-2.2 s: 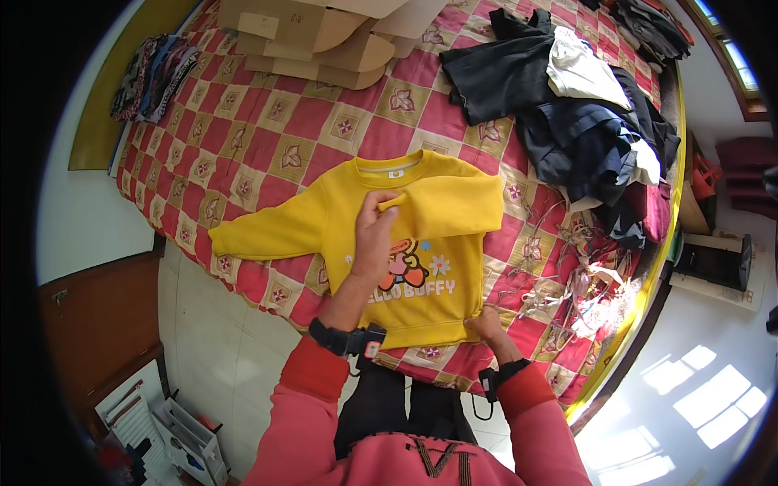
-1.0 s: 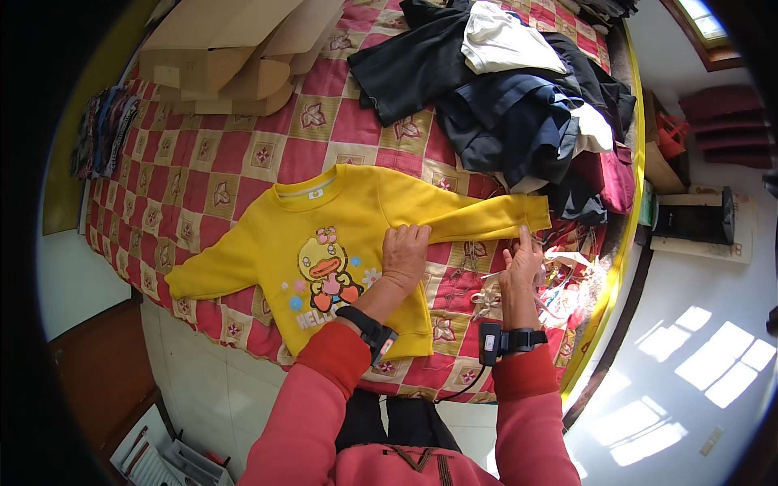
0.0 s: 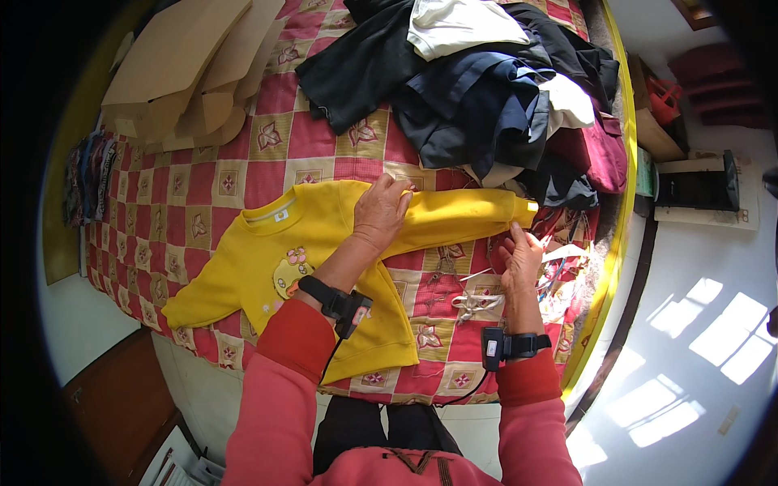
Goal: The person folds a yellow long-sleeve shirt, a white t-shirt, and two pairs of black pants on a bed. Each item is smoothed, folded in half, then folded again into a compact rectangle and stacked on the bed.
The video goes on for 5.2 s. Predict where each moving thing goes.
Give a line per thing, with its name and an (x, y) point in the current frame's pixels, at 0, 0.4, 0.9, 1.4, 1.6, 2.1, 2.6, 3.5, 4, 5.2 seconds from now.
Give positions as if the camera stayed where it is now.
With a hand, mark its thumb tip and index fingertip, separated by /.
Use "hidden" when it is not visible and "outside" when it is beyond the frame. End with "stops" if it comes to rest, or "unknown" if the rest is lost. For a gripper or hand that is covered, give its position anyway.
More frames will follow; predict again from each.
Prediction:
yellow long-sleeve sweatshirt: (319, 255) (323, 250) (311, 267) (241, 322) (247, 316) (318, 280) (237, 311) (285, 297) (262, 322) (318, 344)
left hand: (410, 199)/(408, 189) (415, 196)/(412, 189) (418, 215)/(419, 193) (282, 294)/(277, 280) (232, 326)/(226, 319) (198, 316)/(202, 314) (243, 289)/(218, 264) (241, 252)/(226, 235) (237, 306)/(229, 288) (289, 354)/(279, 347)
right hand: (511, 222)/(514, 228) (493, 220)/(496, 225) (505, 223)/(508, 219) (362, 251)/(376, 208) (319, 285)/(309, 247) (371, 245)/(376, 211) (413, 277)/(419, 249) (375, 216)/(367, 168) (389, 252)/(389, 240) (402, 302)/(417, 287)

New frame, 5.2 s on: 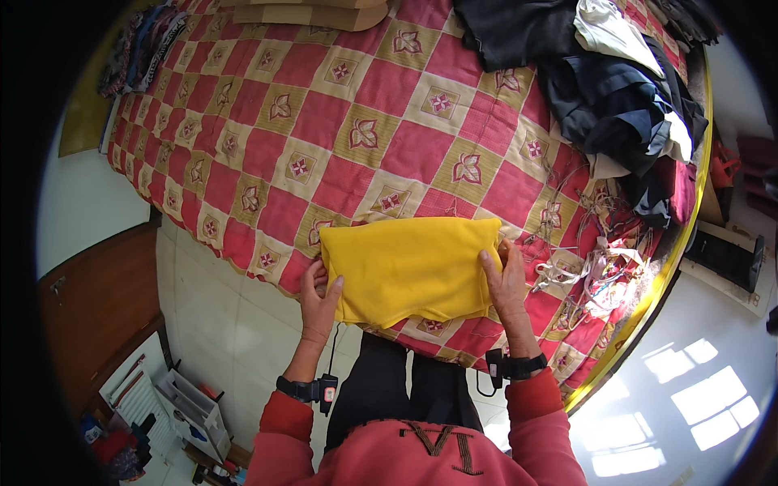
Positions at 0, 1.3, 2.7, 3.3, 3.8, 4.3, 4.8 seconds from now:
yellow long-sleeve sweatshirt: (411, 270) (432, 148) (444, 134) stops
white t-shirt with green M: (610, 33) (610, 33) (507, 56) (385, 186) (398, 215) (406, 202) (420, 228)
left hand: (340, 278)/(328, 267) (400, 174)/(396, 139) (399, 182)/(395, 144) (408, 173)/(397, 133) (327, 245)/(314, 224) (352, 279)/(359, 260) (287, 291)/(294, 282)
right hand: (486, 254)/(500, 244) (434, 179)/(450, 144) (486, 134)/(495, 128) (412, 259)/(423, 217) (403, 323)/(397, 298) (368, 280)/(361, 255) (530, 298)/(534, 283)

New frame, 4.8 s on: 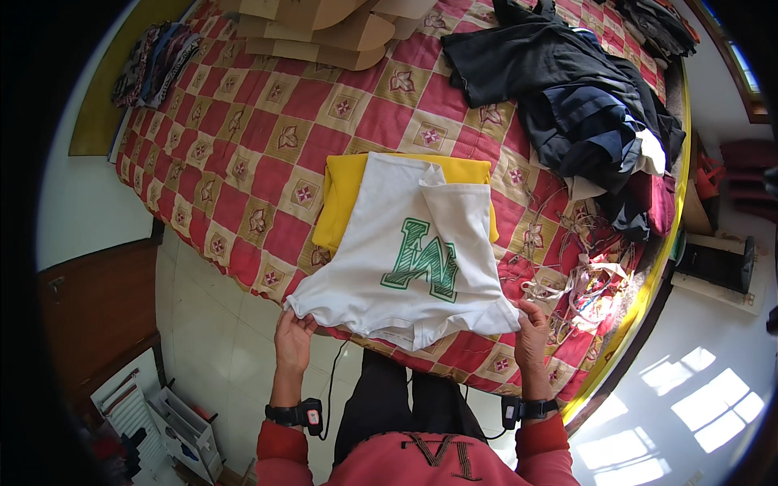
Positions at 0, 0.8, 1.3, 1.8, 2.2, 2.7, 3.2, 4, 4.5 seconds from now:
yellow long-sleeve sweatshirt: (346, 194) (346, 194) (405, 190) (402, 193) (319, 188) (290, 195) stops
white t-shirt with green M: (413, 253) (430, 288) (430, 288) (430, 288) (430, 288) (430, 288) (392, 285) (417, 230) (415, 232)
left hand: (288, 308)/(296, 301) (323, 233)/(308, 218) (354, 213)/(332, 199) (352, 217)/(338, 204) (258, 225)/(248, 206) (297, 275)/(287, 264) (321, 272)/(318, 260) (301, 263)/(295, 254) (317, 290)/(313, 284)
right hand: (517, 315)/(520, 300) (504, 278)/(517, 258) (466, 205)/(490, 191) (470, 208)/(485, 191) (409, 184)/(420, 151) (459, 258)/(474, 233) (424, 259)/(427, 240) (509, 296)/(525, 276) (507, 315)/(514, 311)

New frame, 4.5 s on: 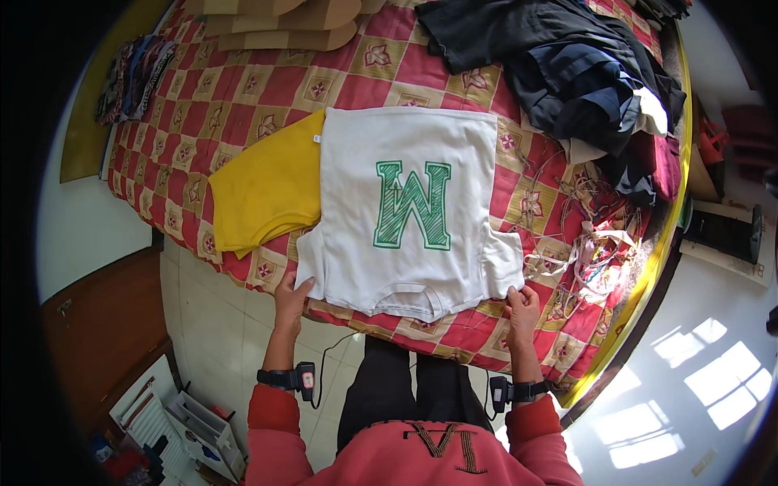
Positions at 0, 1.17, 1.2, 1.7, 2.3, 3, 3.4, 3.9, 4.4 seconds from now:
left hand: (311, 278)/(307, 272) (289, 270)/(294, 265) (289, 270)/(294, 265) (290, 265)/(296, 262) (285, 266)/(291, 263) (408, 307)/(411, 298) (406, 280)/(403, 261) (396, 284)/(395, 275) (403, 298)/(408, 293)
right hand: (510, 290)/(518, 285) (513, 283)/(517, 274) (511, 283)/(516, 274) (510, 279)/(517, 269) (481, 288)/(484, 272) (435, 314)/(430, 296) (486, 289)/(490, 284) stops

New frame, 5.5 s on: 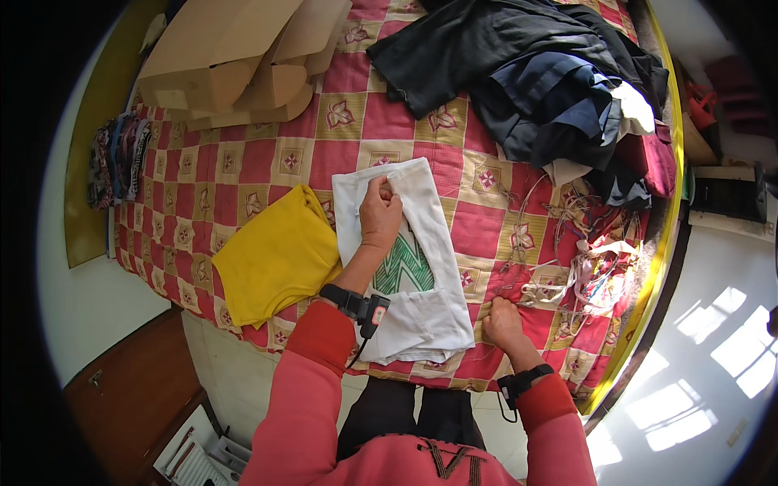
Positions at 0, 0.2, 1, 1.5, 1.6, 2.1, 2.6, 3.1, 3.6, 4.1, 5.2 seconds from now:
left hand: (402, 197)/(390, 180) (397, 192)/(390, 182) (353, 180)/(358, 170) (385, 306)/(380, 295) (395, 313)/(389, 296) (410, 337)/(406, 328) (414, 334)/(416, 319) (396, 313)/(391, 303) (421, 321)/(409, 317) (404, 331)/(394, 322) (420, 327)/(434, 302)

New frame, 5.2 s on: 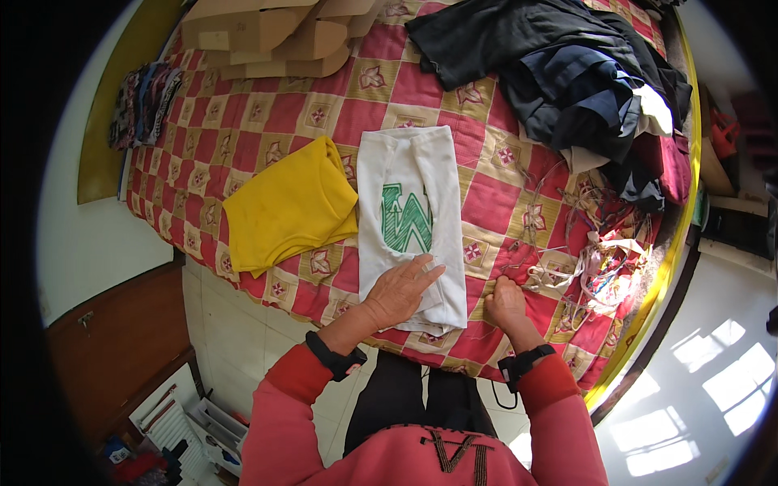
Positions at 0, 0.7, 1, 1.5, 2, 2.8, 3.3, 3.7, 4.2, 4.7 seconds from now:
white t-shirt with green M: (411, 228) (412, 229) (413, 229) (413, 228) (414, 228) (413, 229) (414, 230) (414, 228) (417, 263) (418, 223)
left hand: (421, 295)/(439, 270) (433, 323)/(435, 314) (415, 254)/(416, 246) (388, 200)/(385, 199) (406, 156)/(402, 146) (404, 165)/(397, 139) (367, 343)/(370, 323) (369, 322)/(380, 309) (366, 340)/(380, 327) (370, 194)/(367, 174)
right hand: (491, 296)/(498, 287) (492, 296)/(500, 287) (492, 295)/(500, 287) (491, 296)/(499, 288) (490, 298)/(499, 289) (493, 296)/(501, 288) (475, 316)/(471, 294) (455, 318)/(440, 303) (468, 348)/(453, 337) (470, 190)/(480, 158)

